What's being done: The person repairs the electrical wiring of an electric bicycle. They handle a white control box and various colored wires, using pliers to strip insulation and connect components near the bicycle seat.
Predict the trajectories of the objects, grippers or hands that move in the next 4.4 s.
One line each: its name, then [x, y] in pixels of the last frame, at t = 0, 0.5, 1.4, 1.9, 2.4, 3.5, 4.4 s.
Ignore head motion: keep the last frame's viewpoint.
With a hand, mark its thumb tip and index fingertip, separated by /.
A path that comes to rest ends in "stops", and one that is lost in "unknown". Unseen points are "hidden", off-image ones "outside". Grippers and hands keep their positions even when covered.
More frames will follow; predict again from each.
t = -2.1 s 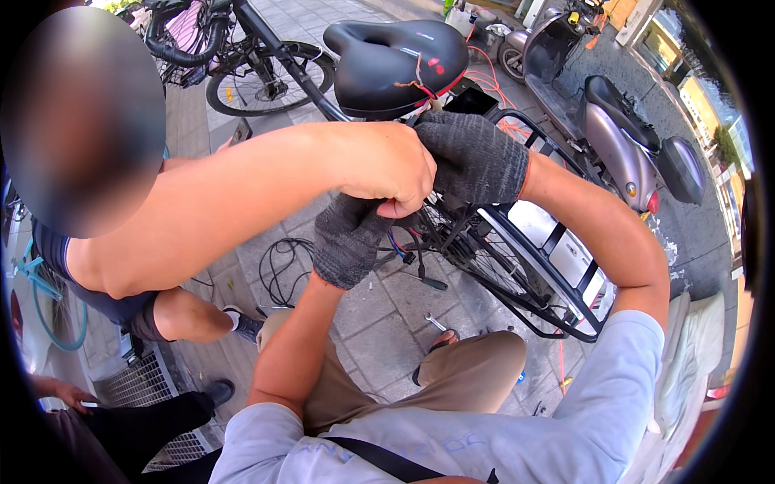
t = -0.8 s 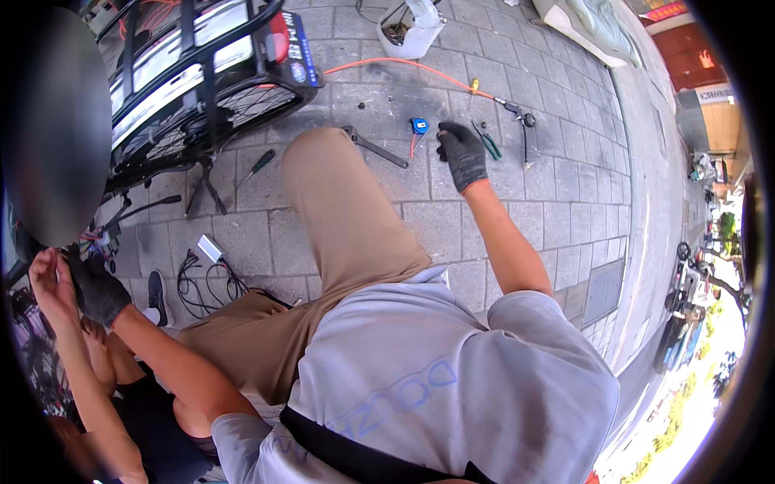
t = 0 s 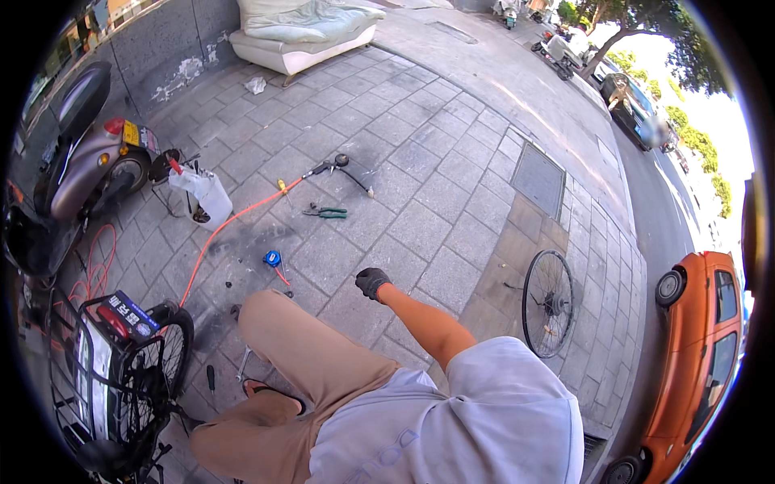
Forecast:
green-handled pliers: [325, 212] [325, 212] [331, 260] [370, 320] [357, 254] outside outside
left hand: [134, 403]/[123, 399] [206, 411]/[199, 408] [233, 383]/[230, 384] [193, 352]/[188, 346] [119, 478]/[112, 465] [137, 479]/[130, 480] [134, 477]/[125, 478]
right hand: [355, 281]/[355, 280] [350, 258]/[355, 253] [334, 281]/[339, 277] [365, 335]/[368, 339] [354, 275]/[345, 266] [163, 467]/[159, 477] [159, 471]/[155, 474]

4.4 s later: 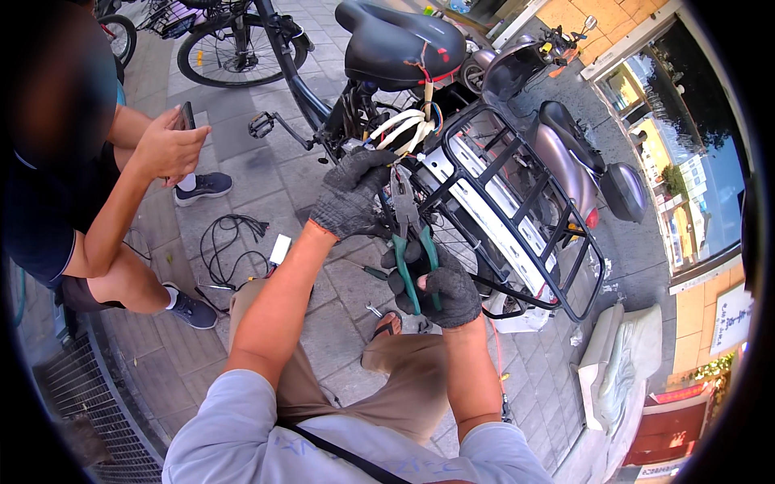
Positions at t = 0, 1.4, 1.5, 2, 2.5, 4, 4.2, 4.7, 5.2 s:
green-handled pliers: [409, 227] [405, 232] [406, 230] [415, 230] [416, 230] [413, 214] stops
right hand: [429, 286]/[403, 248] [405, 277]/[399, 248] [407, 275]/[401, 246] [411, 271]/[412, 246] [417, 271]/[415, 249] [403, 241]/[418, 215] [404, 244]/[419, 218] [412, 238]/[421, 214] [409, 241]/[415, 215]

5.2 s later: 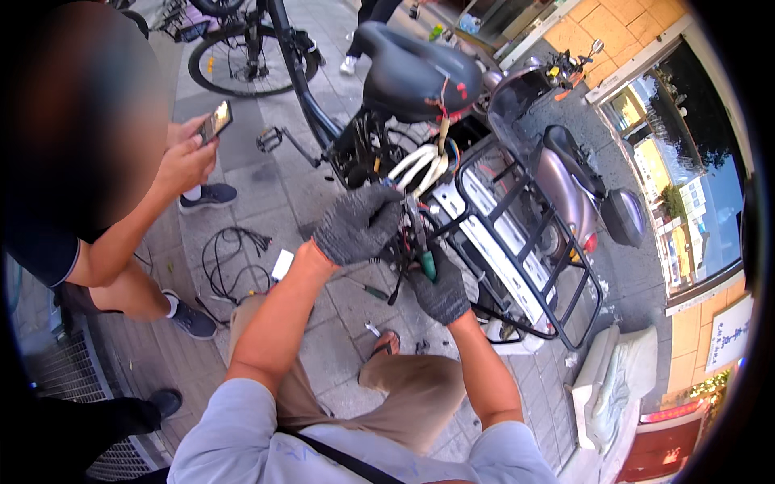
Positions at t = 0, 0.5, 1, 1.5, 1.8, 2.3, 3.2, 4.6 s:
green-handled pliers: [420, 241] [427, 235] [415, 239] [414, 239] [412, 240] [429, 224] [453, 270] [336, 364]
left hand: [393, 208]/[397, 198] [393, 206]/[393, 195] [394, 203]/[394, 192] [401, 208]/[395, 199] [404, 207]/[398, 200] [418, 232]/[410, 219] [381, 214]/[377, 199] [407, 222]/[396, 182]
right hand: [415, 268]/[421, 242] [417, 259]/[427, 238] [399, 264]/[406, 260] [394, 265]/[396, 255] [391, 263]/[391, 254] [413, 227]/[407, 236] [434, 268]/[426, 276] [333, 378]/[338, 385]

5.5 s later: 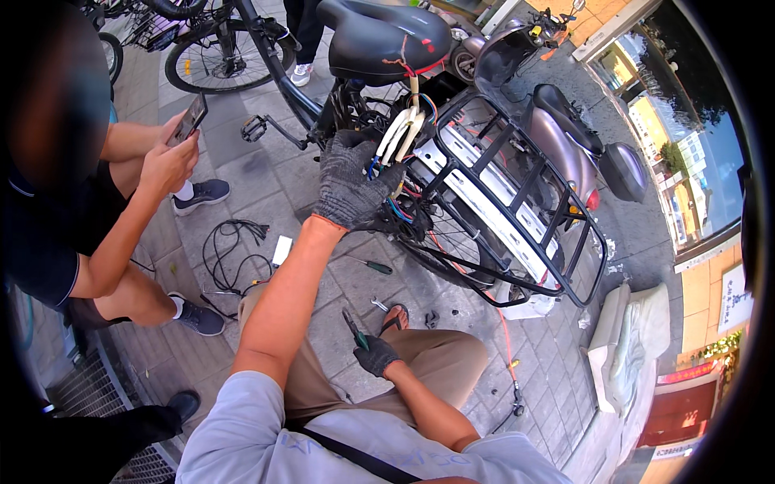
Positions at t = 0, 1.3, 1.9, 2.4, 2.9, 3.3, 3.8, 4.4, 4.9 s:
white control box with colored wire bundle: [390, 167] [370, 169] [366, 170] [372, 164] [363, 160] [371, 132] [384, 126] [406, 144] [381, 134]
left hand: [395, 170]/[380, 146] [374, 173]/[364, 158] [381, 156]/[388, 136] [382, 138]/[397, 125] [369, 147]/[369, 145] [392, 140]/[378, 97] [374, 140]/[382, 111] [395, 145]/[397, 132] [368, 139]/[368, 129]
right hand: [354, 350]/[359, 347] [382, 157]/[377, 156] [395, 149]/[393, 145] [412, 146]/[403, 123] [406, 163]/[386, 148] [410, 131]/[396, 108] [411, 140]/[402, 119] [431, 132]/[410, 107] [416, 132]/[406, 106]

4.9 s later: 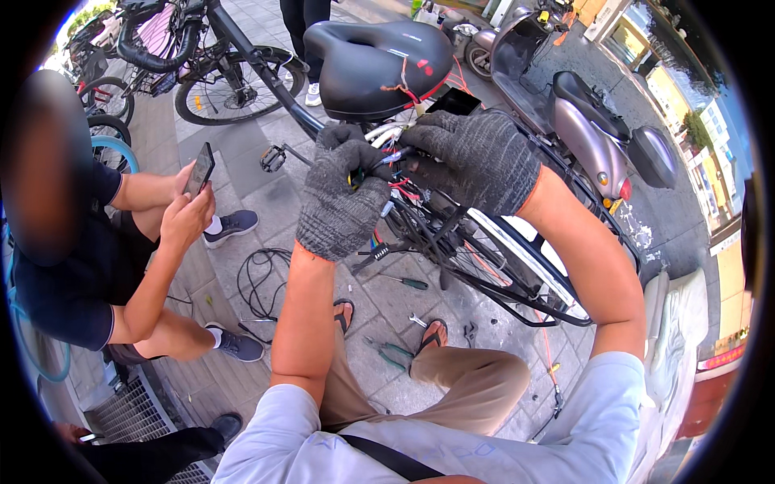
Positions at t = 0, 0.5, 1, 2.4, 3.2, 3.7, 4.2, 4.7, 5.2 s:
white control box with colored wire bundle: [391, 173] [397, 175] [393, 181] [400, 184] [395, 191] [396, 182] [402, 177] [403, 181] [403, 187]
left hand: [378, 179]/[377, 169] [381, 182]/[380, 173] [379, 193]/[377, 183] [386, 195]/[385, 186] [380, 198]/[376, 193] [380, 201]/[380, 191] [404, 186]/[397, 163] [403, 195]/[393, 189] [404, 207]/[391, 198]
right hand: [429, 166]/[414, 137] [430, 161]/[413, 146] [440, 164]/[419, 154] [421, 178]/[418, 162] [422, 185]/[399, 168] [437, 165]/[416, 149] [433, 175]/[410, 159] [441, 177]/[406, 162] [445, 182]/[414, 166]

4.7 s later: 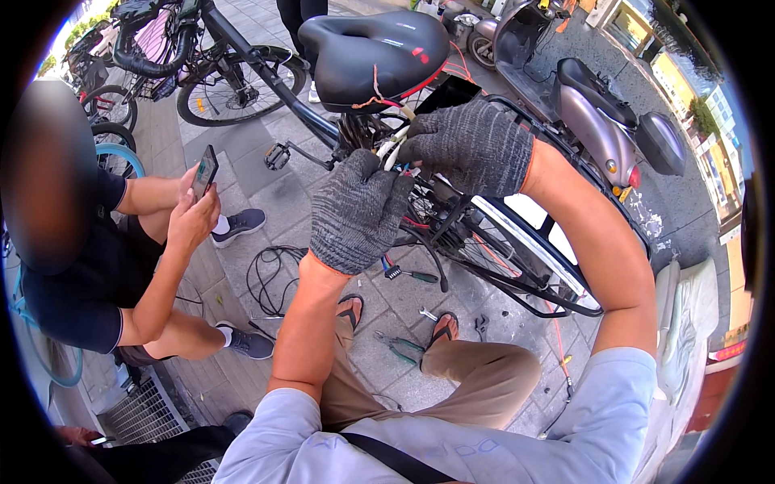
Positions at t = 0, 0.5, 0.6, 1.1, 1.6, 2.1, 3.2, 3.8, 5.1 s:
white control box with colored wire bundle: [403, 173] [403, 179] [405, 179] [396, 187] [407, 175] [402, 185] [390, 188] [398, 183] [401, 197]
left hand: [404, 187]/[393, 181] [404, 199]/[391, 190] [404, 201]/[393, 192] [394, 213]/[383, 204] [409, 184]/[399, 174] [397, 202]/[393, 193] [379, 187]/[373, 176] [390, 198]/[386, 182] [394, 212]/[392, 197]
right hand: [442, 167]/[404, 154] [446, 173]/[413, 157] [448, 174]/[414, 157] [440, 166]/[408, 150] [433, 163]/[408, 156] [439, 165]/[414, 160] [430, 162]/[414, 154] [454, 164]/[441, 139] [414, 203]/[408, 215]

